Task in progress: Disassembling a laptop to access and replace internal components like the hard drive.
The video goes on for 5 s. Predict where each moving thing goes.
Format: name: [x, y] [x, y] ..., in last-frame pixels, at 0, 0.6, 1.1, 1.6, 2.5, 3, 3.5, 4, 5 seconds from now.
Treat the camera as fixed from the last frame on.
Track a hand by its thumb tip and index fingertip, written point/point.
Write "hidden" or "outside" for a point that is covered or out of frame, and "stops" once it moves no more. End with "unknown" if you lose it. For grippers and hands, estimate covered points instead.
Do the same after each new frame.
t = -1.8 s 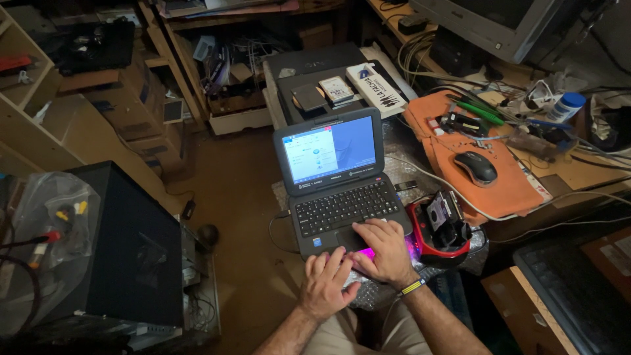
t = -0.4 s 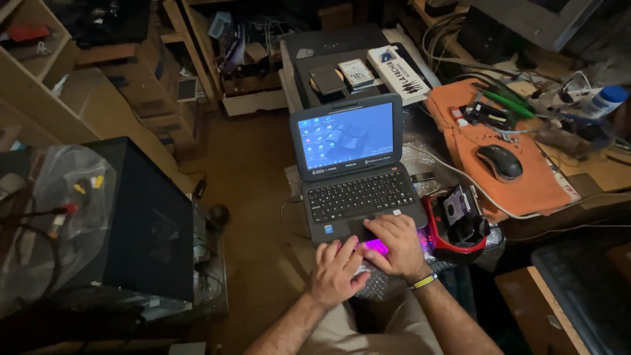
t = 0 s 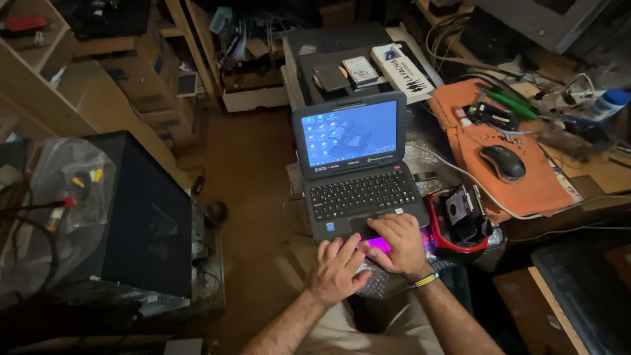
right hand: [367, 250]/[369, 224] [368, 249]/[371, 221] [369, 247]/[371, 222] [367, 250]/[368, 225] [367, 252]/[367, 226] [370, 247]/[371, 220] [374, 248]/[372, 219] [378, 242]/[376, 218] [389, 247]/[389, 221]

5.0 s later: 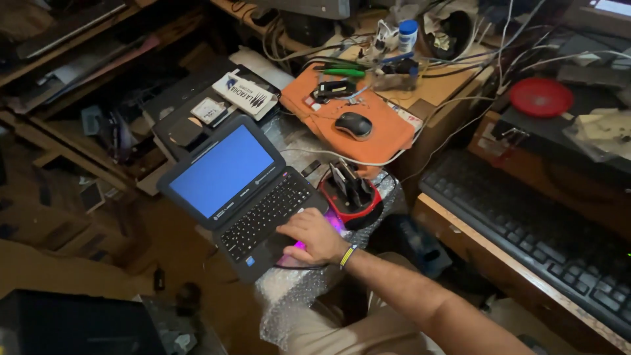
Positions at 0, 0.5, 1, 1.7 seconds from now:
right hand: [285, 253]/[278, 230] [287, 249]/[278, 228] [318, 240]/[305, 228] [385, 211]/[391, 195]

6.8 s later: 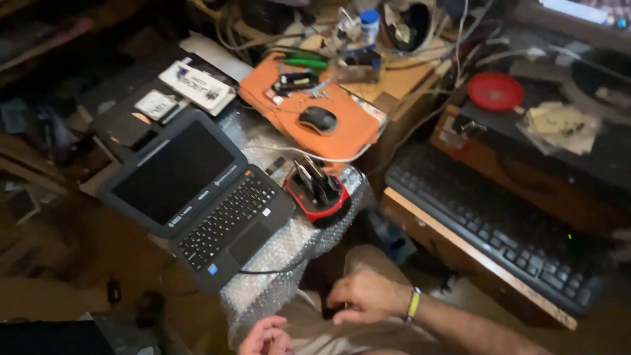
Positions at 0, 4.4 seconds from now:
left hand: [283, 334]/[286, 322] [302, 346]/[285, 324]
right hand: [332, 322]/[329, 310] [378, 299]/[381, 268]

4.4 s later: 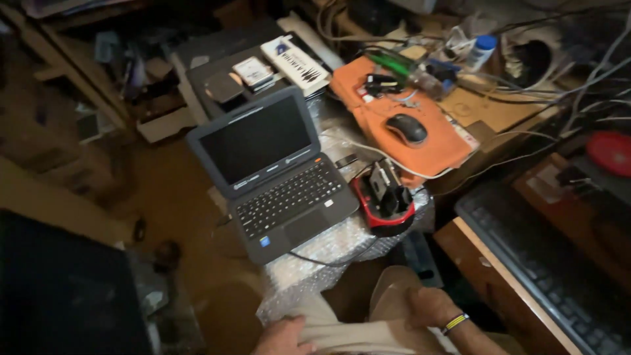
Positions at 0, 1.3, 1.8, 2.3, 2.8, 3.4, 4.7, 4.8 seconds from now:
left hand: [317, 348]/[303, 321] [312, 348]/[299, 333] [295, 325]/[302, 316] [230, 227]/[226, 214] [229, 224]/[229, 216] [230, 224]/[228, 218] stops
right hand: [404, 327]/[414, 297] [405, 329]/[414, 302] [408, 324]/[412, 308] [405, 326]/[413, 303] [406, 329]/[416, 303] [404, 328]/[417, 307] [313, 260]/[310, 249] [306, 253]/[304, 242]

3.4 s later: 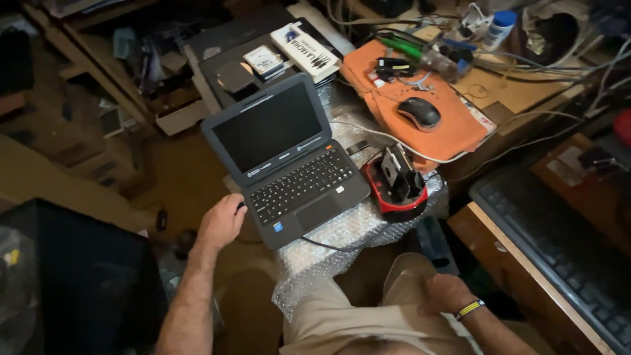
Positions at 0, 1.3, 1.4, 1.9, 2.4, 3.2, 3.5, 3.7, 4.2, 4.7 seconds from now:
black USB cable: [319, 245] [314, 242] [314, 243] [311, 242] [303, 258] [355, 243] stops
left hand: [244, 209]/[242, 204] [247, 211]/[244, 204] [248, 210]/[244, 203] [243, 210]/[240, 205] [228, 264]/[219, 251] [318, 220]/[311, 201] [400, 185]/[376, 137] [400, 184]/[382, 141] [396, 184]/[383, 146] [399, 181]/[387, 146]
right hand: [417, 311]/[430, 290] [324, 242]/[322, 232] [318, 236]/[315, 225] [316, 230]/[315, 225] [372, 238]/[373, 225] [416, 221]/[423, 211] [395, 213]/[436, 180] [386, 208]/[429, 173] [382, 208]/[425, 173] [382, 208]/[424, 173]

